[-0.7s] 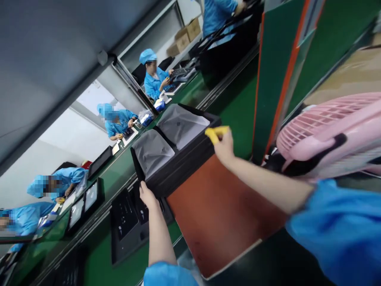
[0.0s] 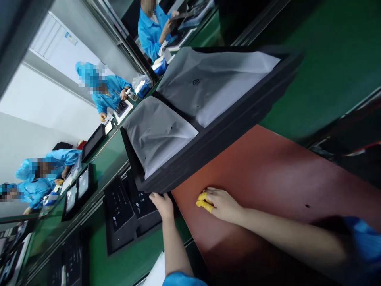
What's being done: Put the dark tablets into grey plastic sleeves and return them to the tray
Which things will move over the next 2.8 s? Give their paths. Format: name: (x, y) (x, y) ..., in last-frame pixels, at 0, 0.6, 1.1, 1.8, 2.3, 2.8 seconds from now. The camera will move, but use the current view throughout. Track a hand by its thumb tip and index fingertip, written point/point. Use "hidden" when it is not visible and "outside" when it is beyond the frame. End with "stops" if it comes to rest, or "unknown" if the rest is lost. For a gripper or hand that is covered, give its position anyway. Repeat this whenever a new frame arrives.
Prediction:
stack of black trays with sleeved tablets: (199, 119) hidden hidden outside stops
black tray with bare dark tablets: (130, 211) (130, 211) (130, 211) (130, 211) (135, 202) (143, 205)
right hand: (200, 203)/(199, 206) (204, 210)/(202, 213) (207, 218)/(206, 217) (211, 221)/(211, 221) (207, 217)/(207, 217) (198, 203)/(200, 204)

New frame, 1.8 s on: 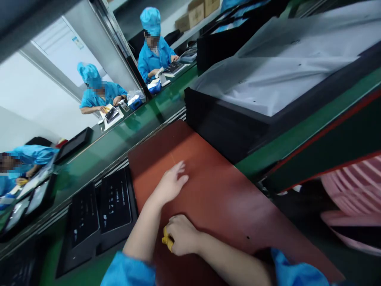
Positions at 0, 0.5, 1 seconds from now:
black tray with bare dark tablets: (98, 218) (94, 227) (95, 264)
left hand: (186, 175)/(185, 160) (133, 210)/(132, 210) (137, 224)/(135, 224)
right hand: (168, 243)/(168, 243) (164, 238)/(166, 238) (158, 223)/(161, 224)

